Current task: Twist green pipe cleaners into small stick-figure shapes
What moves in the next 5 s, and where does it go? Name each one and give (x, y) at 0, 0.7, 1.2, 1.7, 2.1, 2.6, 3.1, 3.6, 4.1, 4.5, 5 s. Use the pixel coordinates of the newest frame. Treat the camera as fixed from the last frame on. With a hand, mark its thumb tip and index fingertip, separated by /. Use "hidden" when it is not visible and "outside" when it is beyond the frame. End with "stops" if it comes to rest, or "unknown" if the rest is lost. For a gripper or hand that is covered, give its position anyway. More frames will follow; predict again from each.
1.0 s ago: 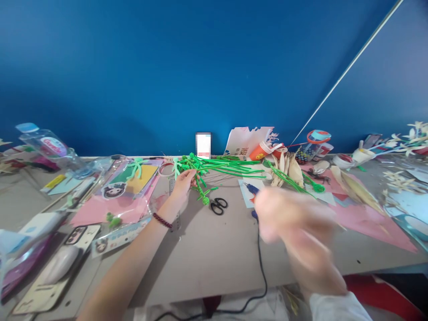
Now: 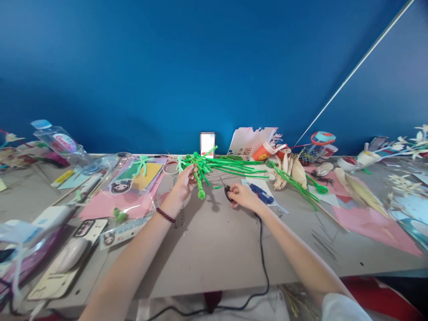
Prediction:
green pipe cleaner stick figure: (200, 181) (211, 193) (215, 199) (216, 201) (217, 201) (216, 202) (216, 202) (216, 198) (209, 184) (204, 186) (205, 184)
left hand: (195, 164)/(196, 167) (208, 173)/(206, 172) (216, 177)/(213, 177) (216, 178)/(213, 180) (216, 178)/(212, 181) (215, 178)/(213, 182) (216, 179)/(212, 183) (215, 177)/(212, 180) (211, 173)/(210, 172) (209, 170)/(209, 171) (201, 164)/(201, 164)
right hand: (227, 195)/(230, 193) (220, 197)/(222, 195) (220, 195)/(223, 195) (218, 196)/(226, 202) (219, 197)/(228, 204) (217, 197)/(226, 204) (217, 196)/(227, 206) (220, 193)/(225, 201) (224, 196)/(227, 199) (224, 197)/(225, 198) (224, 199)/(225, 194)

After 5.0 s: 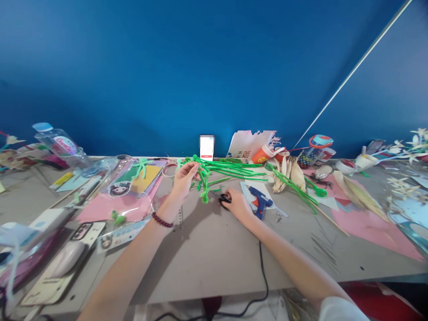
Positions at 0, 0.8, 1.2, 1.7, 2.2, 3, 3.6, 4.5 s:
green pipe cleaner stick figure: (204, 186) (206, 196) (210, 193) (216, 195) (219, 192) (220, 187) (217, 192) (197, 192)
left hand: (200, 166)/(200, 166) (205, 173)/(204, 173) (212, 179)/(213, 178) (221, 191)/(217, 198) (220, 197)/(218, 199) (217, 192)/(219, 186) (224, 193)/(217, 198) (208, 177)/(204, 181)
right hand: (223, 202)/(224, 197) (219, 195)/(216, 189) (221, 192)/(220, 190) (223, 191)/(224, 189) (226, 188)/(227, 188) (232, 183)/(228, 184) (225, 188)/(225, 189) (223, 188)/(216, 187)

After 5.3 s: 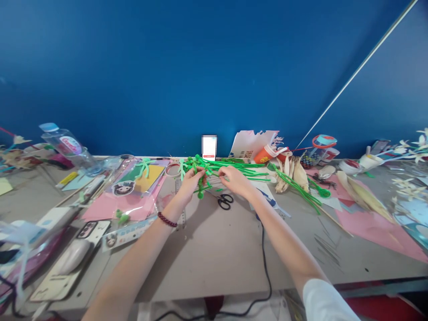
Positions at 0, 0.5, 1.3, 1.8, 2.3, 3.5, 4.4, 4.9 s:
green pipe cleaner stick figure: (201, 183) (203, 183) (209, 189) (208, 184) (207, 184) (209, 192) (212, 197) (207, 178)
left hand: (207, 171)/(204, 171) (213, 173)/(210, 170) (213, 172)/(212, 171) (215, 175)/(215, 173) (216, 177)/(216, 173) (213, 172)/(213, 166) (222, 180)/(224, 178) (220, 180)/(220, 175)
right hand: (222, 178)/(218, 178) (219, 176)/(218, 177) (220, 174)/(219, 174) (222, 174)/(222, 173) (222, 174)/(221, 172) (231, 167)/(227, 164) (224, 178)/(221, 180) (224, 172)/(223, 173)

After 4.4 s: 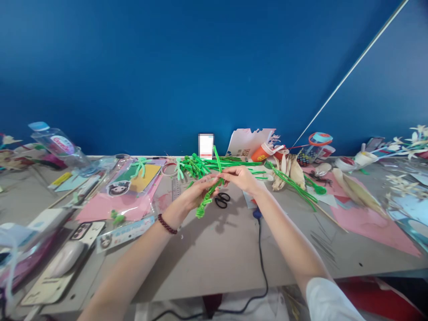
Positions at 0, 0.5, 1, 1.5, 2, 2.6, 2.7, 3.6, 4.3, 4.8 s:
green pipe cleaner stick figure: (208, 196) (203, 177) (206, 176) (206, 176) (206, 177) (204, 176) (204, 176) (202, 176) (201, 176) (197, 173)
right hand: (220, 176)/(217, 178) (220, 170)/(219, 171) (225, 166)/(224, 171) (221, 170)/(223, 174) (220, 171)/(223, 168) (219, 174)/(218, 169) (219, 174)/(218, 169) (219, 173)/(218, 169) (219, 174)/(217, 171) (217, 175)/(214, 176)

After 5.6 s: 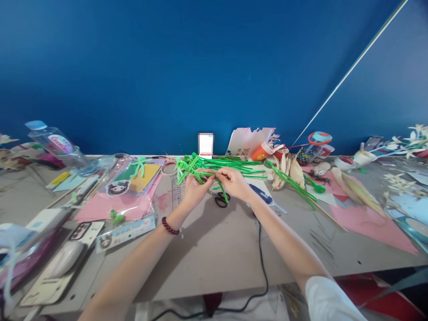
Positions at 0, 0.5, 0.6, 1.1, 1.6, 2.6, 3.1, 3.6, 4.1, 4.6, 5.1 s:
right hand: (217, 174)/(216, 181) (218, 173)/(216, 179) (218, 172)/(216, 179) (218, 173)/(215, 177) (219, 173)/(214, 174) (219, 174)/(213, 171) (220, 174)/(211, 172) (217, 174)/(213, 172) stops

